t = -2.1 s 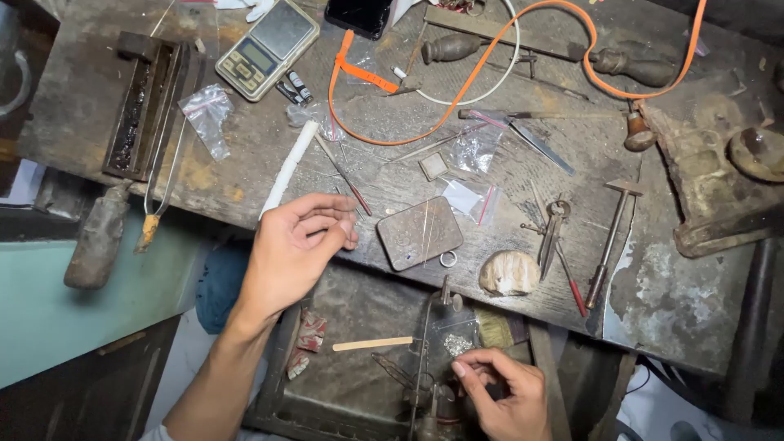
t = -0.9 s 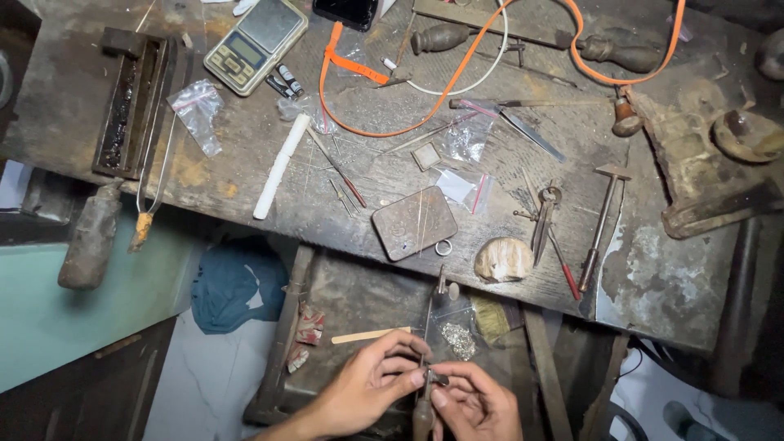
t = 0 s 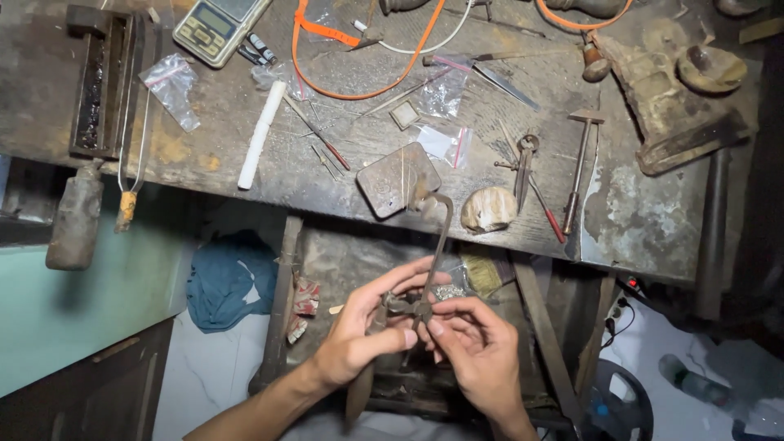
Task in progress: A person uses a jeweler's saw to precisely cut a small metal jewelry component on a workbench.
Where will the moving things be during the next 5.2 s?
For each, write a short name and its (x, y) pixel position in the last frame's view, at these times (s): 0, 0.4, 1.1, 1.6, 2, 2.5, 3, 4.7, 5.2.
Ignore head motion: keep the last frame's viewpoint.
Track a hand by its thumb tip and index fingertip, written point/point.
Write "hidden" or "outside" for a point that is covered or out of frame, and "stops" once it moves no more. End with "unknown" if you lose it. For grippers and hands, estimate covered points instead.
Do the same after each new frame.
jeweler's saw with wooden handle: (410, 306) (408, 296) (414, 367) (413, 353) (414, 326) (421, 315) (466, 297) (468, 287) (440, 303)
left hand: (417, 336)/(435, 263) (408, 317)/(434, 249) (403, 376)/(442, 346) (410, 356)/(442, 329) (416, 348)/(440, 295) (461, 371)/(417, 268) (108, 198)/(65, 194) outside (372, 292)/(373, 259)
right hand: (431, 326)/(434, 312) (439, 307)/(435, 304) (424, 382)/(401, 389) (413, 366)/(413, 387) (422, 344)/(422, 330) (406, 383)/(403, 358) (415, 374)/(426, 378) (430, 364)/(439, 370) unknown

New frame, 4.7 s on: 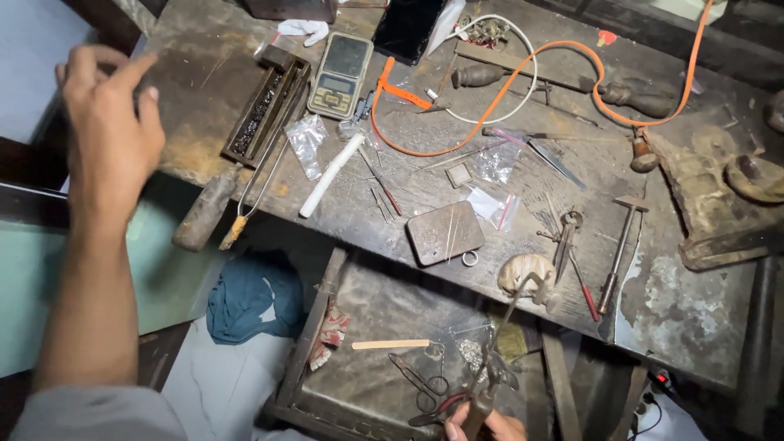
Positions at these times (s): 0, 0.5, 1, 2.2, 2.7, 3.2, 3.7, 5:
jeweler's saw with wooden handle: (492, 349) (464, 360) (429, 373) (476, 409) (482, 420) (485, 420) (476, 289) (493, 315)
small metal hammer: (620, 250) (620, 250) (620, 250) (568, 323) (552, 338) (547, 351) (549, 358) (580, 314)
left hand: (149, 87)/(152, 50) (408, 335)/(416, 304) (457, 358)/(467, 310) (482, 427)/(493, 418) (486, 440)/(488, 439) outside/(487, 440) (491, 298)/(496, 278) (500, 305)/(515, 281)

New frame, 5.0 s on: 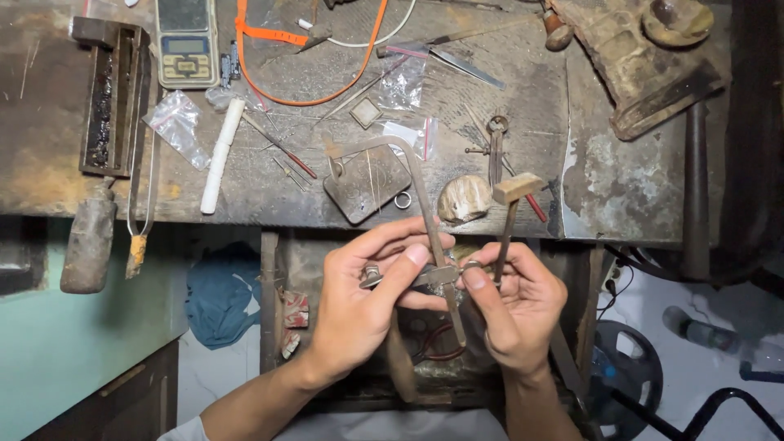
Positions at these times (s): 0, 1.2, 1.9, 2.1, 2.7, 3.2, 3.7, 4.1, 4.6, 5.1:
jeweler's saw with wooden handle: (424, 263) (430, 264) (406, 298) (410, 306) (412, 310) (412, 313) (414, 318) (410, 314) (412, 316) (412, 329)
small metal hammer: (506, 236) (505, 280) (484, 295) (571, 272) (520, 281) (522, 281) (532, 276) (521, 293) (526, 286) (580, 197)
left hand: (422, 254)/(435, 222) (430, 266)/(429, 236) (423, 317)/(414, 296) (418, 323)/(417, 304) (414, 325)/(416, 308) (411, 325)/(414, 312) (411, 329)/(413, 318) (409, 324)/(408, 313) (409, 328)/(412, 314) (416, 352)/(427, 312)
right hand: (471, 269)/(476, 259) (451, 301)/(456, 309) (479, 310)/(470, 308) (556, 291)/(542, 292) (551, 312)/(553, 291) (568, 319)/(558, 309) (593, 314)/(578, 311) (548, 331)/(551, 313) (570, 317)/(559, 309) (594, 226)/(596, 213)

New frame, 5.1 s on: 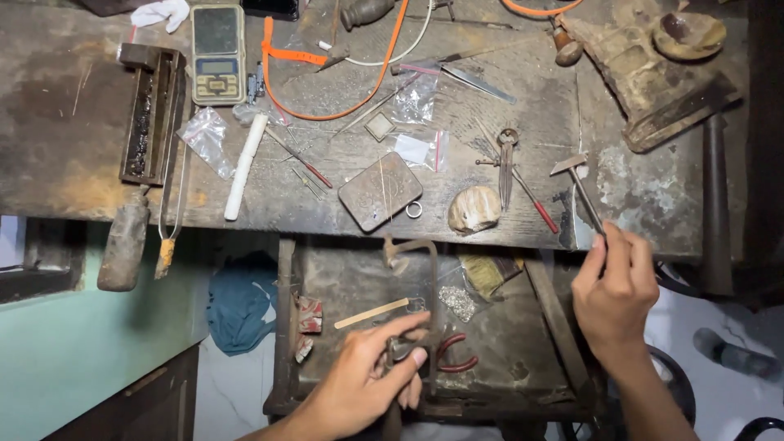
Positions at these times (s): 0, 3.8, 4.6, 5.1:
jeweler's saw with wooden handle: (420, 333) (416, 313) stops
thin saw blade: (390, 192) (401, 200) (418, 239) (421, 247)
left hand: (423, 355)/(436, 318) (401, 242)/(406, 239) (416, 267)/(420, 271) (423, 270)/(427, 277)
right hand: (605, 236)/(607, 223) (428, 410)/(428, 397) (430, 261)/(421, 256) (433, 251)/(421, 254)

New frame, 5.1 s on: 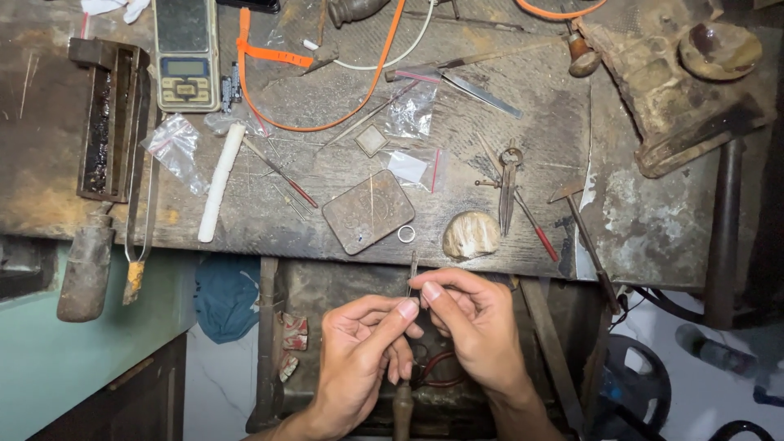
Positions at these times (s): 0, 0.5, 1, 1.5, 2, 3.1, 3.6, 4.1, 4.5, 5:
thin saw blade: (410, 290) (421, 285) (419, 281) (419, 281) (418, 281) (417, 306) (414, 316) (424, 320) (428, 321) (429, 310)
thin saw blade: (372, 205) (372, 205) (372, 205) (372, 205) (369, 205) (419, 301) (412, 306) (413, 302) stops
left hand: (412, 308)/(416, 313) (406, 311)/(411, 300) (368, 246)/(360, 238) (364, 240)/(367, 234) (362, 240)/(365, 237) (419, 296)/(420, 286) (398, 286)/(402, 278) (386, 275)/(386, 264) (372, 264)/(372, 247) (370, 241)/(365, 229)
right hand: (424, 289)/(410, 289) (421, 291)/(420, 299) (419, 295)/(418, 297) (418, 294)/(417, 300) (417, 297)/(417, 301) (415, 313)/(418, 317) (417, 324)/(423, 338) (426, 321)/(432, 334) (429, 323)/(435, 336) (431, 313)/(435, 326)

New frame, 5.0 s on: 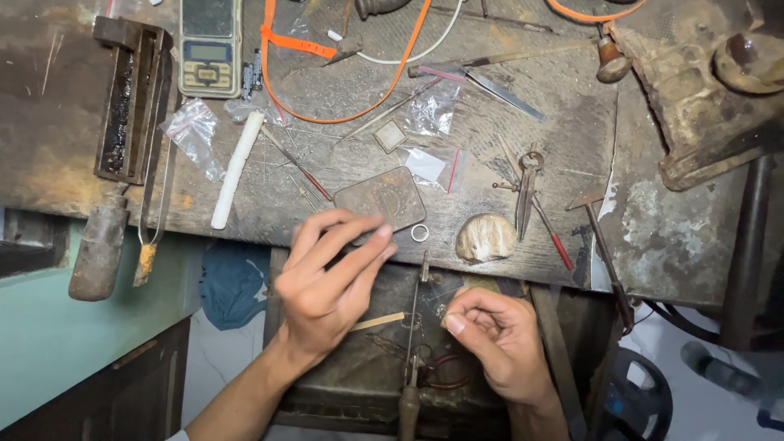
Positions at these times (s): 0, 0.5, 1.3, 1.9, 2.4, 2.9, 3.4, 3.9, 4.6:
thin saw blade: (445, 315) (487, 273) (476, 271) (488, 264) (491, 264) (465, 274) (471, 286) (469, 287) (465, 292)
thin saw blade: (429, 303) (458, 272) (455, 273) (458, 273) (459, 271) (443, 276) (444, 298) stops
left hand: (392, 241)/(389, 229) (409, 260)/(418, 261) (414, 262)/(423, 268) (411, 263)/(420, 265) (387, 251)/(394, 251) (419, 272)/(423, 262) (281, 185)/(267, 163) (261, 162)/(222, 119) (328, 222)/(336, 202)
right hand: (447, 318)/(450, 331) (485, 286)/(483, 295) (475, 275)/(475, 279) (485, 272)/(487, 274) (491, 272)/(493, 272) (463, 282)/(466, 279) (470, 292)/(471, 293) (470, 294)/(469, 294) (466, 299)/(463, 300)

